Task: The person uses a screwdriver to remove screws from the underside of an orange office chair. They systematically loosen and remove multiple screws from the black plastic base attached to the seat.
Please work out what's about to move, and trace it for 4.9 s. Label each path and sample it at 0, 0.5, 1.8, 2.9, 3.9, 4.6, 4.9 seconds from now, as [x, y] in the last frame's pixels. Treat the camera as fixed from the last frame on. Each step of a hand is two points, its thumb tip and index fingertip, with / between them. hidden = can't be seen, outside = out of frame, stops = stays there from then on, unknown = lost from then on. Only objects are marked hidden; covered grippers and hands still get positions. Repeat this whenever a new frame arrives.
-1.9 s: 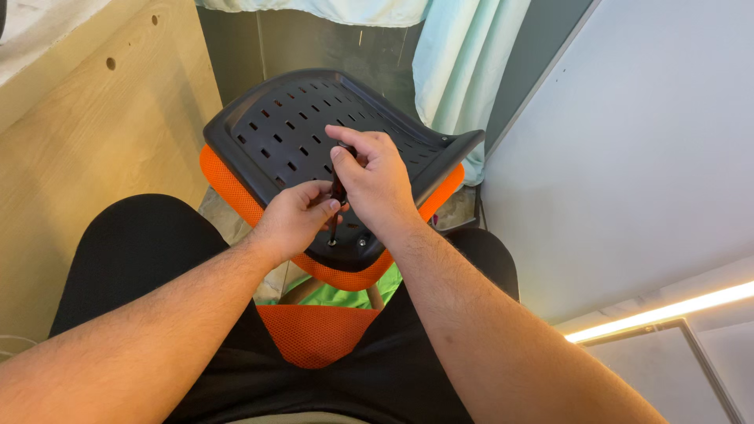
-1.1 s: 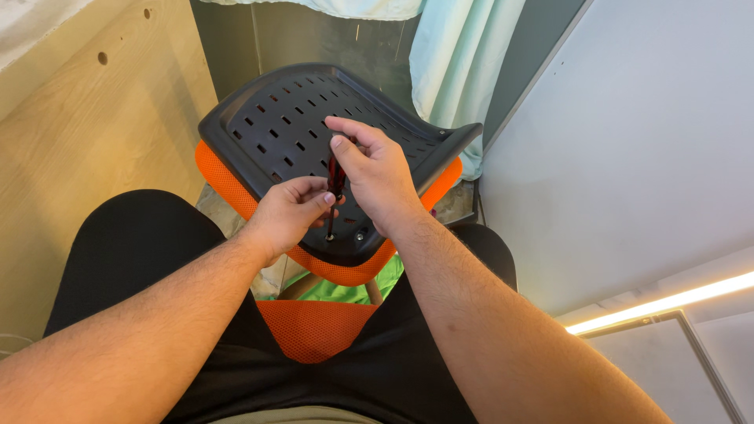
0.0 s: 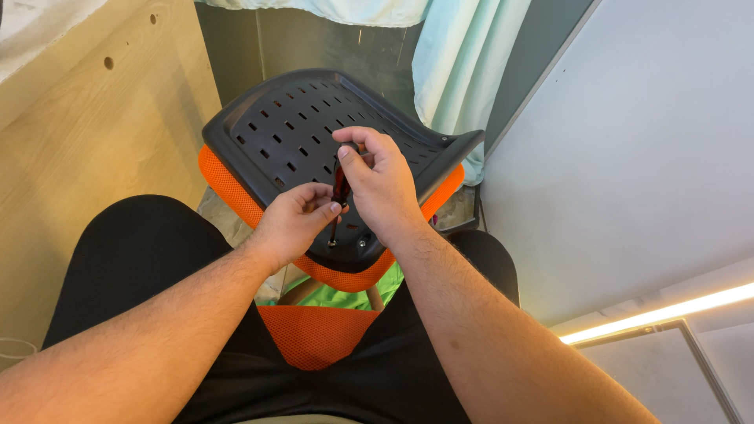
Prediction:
left hand: [335, 204]/[340, 196] [332, 202]/[338, 196] [341, 201]/[347, 187] [330, 195]/[337, 178] [331, 199]/[344, 191] stops
right hand: [345, 152]/[338, 140] [342, 150]/[330, 135] [344, 144]/[334, 132] [335, 151]/[325, 134] [346, 148]/[334, 130] [347, 142]/[338, 123] [340, 152]/[336, 134]

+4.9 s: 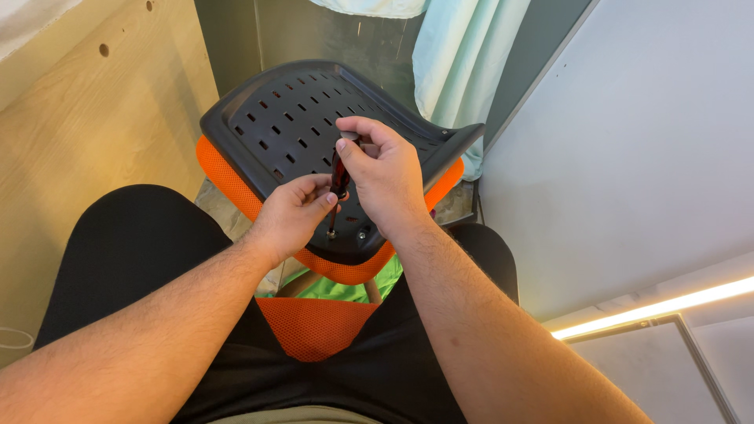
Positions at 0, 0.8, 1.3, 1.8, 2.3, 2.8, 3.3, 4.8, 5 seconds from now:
right hand: [341, 143]/[338, 125] [349, 137]/[340, 114] [348, 143]/[343, 122] [345, 141]/[342, 126] [344, 140]/[339, 121] [346, 143]/[340, 123] [348, 140]/[340, 122] [338, 141]/[337, 112] [346, 134]/[333, 110]

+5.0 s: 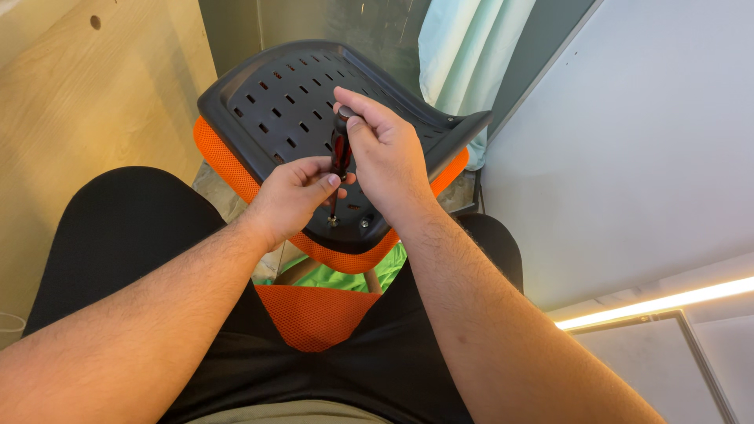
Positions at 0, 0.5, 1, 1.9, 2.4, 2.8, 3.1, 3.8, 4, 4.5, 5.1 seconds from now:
red and black screwdriver: [339, 159] [341, 159] [342, 158] [340, 161] [339, 159] [338, 159] [340, 149] [392, 159] stops
small silver screw: [332, 221] [332, 221] [332, 221] [332, 221] [332, 221] [335, 220] [333, 220] [330, 201] hidden hidden hidden
left hand: [336, 177]/[349, 168] [337, 177]/[347, 166] [331, 177]/[339, 161] [338, 173]/[346, 164] [340, 180]/[344, 167] [338, 222]/[339, 204] [337, 226]/[338, 217] [331, 208]/[331, 195] [340, 203]/[340, 180] [354, 203]/[351, 198] [359, 247]/[346, 209]
right hand: [350, 115]/[337, 90] [350, 119]/[341, 86] [346, 127]/[339, 103] [339, 123]/[336, 101] [337, 123]/[335, 89] [334, 141]/[330, 94] [333, 154]/[339, 90] [393, 154]/[419, 132] [392, 154]/[414, 133] [388, 149]/[411, 130] [402, 136]/[420, 119]

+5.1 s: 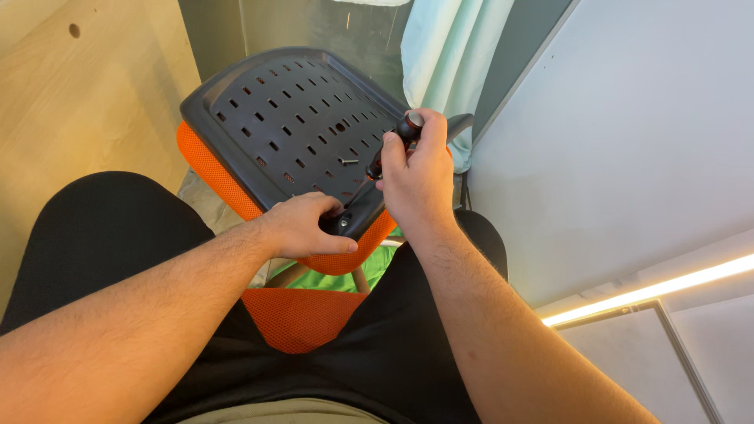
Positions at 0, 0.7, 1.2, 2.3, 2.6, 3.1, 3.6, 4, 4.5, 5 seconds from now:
red and black screwdriver: [381, 160] [367, 159] [363, 162] [343, 157] [348, 157] [344, 152] [349, 150] [349, 156] stops
left hand: [349, 250]/[335, 212] [342, 246]/[334, 212] [344, 247]/[334, 210] [343, 246]/[331, 209] [348, 229]/[344, 201] [344, 197]/[351, 197] [340, 198]/[342, 193] [345, 200]/[355, 195] [345, 183]/[352, 166] [342, 180]/[350, 168]
right hand: [389, 139]/[407, 122] [376, 131]/[390, 109] [375, 135]/[384, 109] [336, 123]/[335, 68] [342, 106]/[337, 85] [355, 100]/[342, 82] [366, 99]/[346, 80] [351, 109]/[345, 91] [346, 108]/[341, 96] [350, 107]/[345, 92]

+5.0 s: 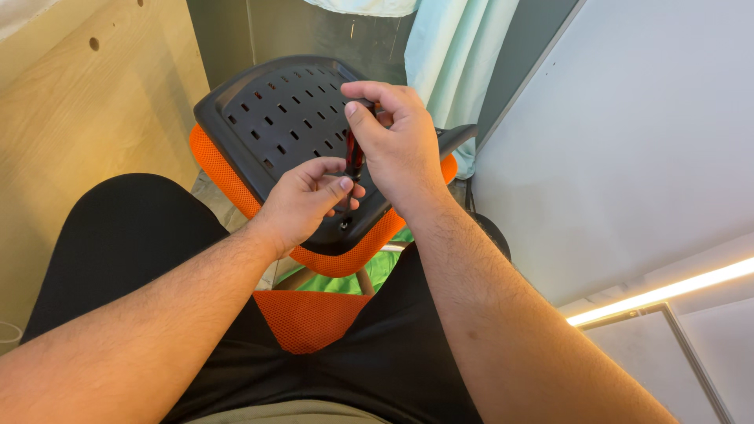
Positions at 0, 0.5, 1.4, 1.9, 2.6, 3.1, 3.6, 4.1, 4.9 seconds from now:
right hand: [354, 108]/[349, 94] [344, 105]/[337, 82] [366, 102]/[344, 82] [367, 100]/[347, 83] [357, 110]/[351, 94] [352, 112]/[348, 95] [359, 130]/[346, 87] [365, 101]/[353, 81] [360, 102]/[344, 83]

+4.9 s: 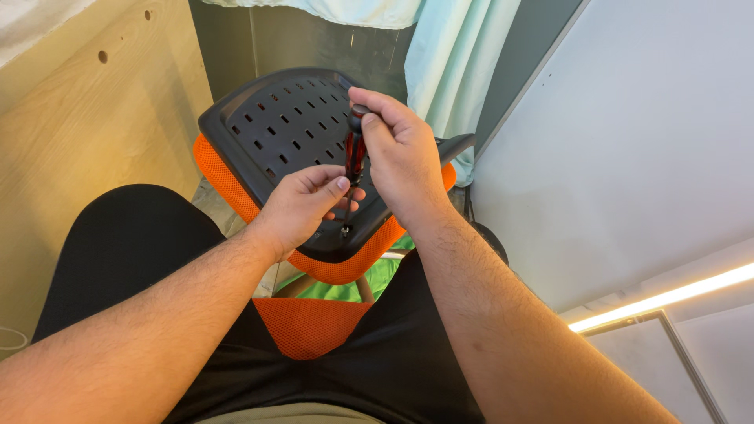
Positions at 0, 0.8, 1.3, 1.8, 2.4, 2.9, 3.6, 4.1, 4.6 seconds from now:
left hand: [344, 180]/[357, 176] [350, 180]/[355, 174] [345, 230]/[342, 222] stops
right hand: [367, 111]/[351, 93] [366, 110]/[356, 96] [366, 111]/[358, 100] [367, 115]/[357, 92] [362, 114]/[358, 90] [377, 108]/[366, 80] [358, 108]/[356, 86] [370, 106]/[358, 84] [369, 102]/[349, 82]

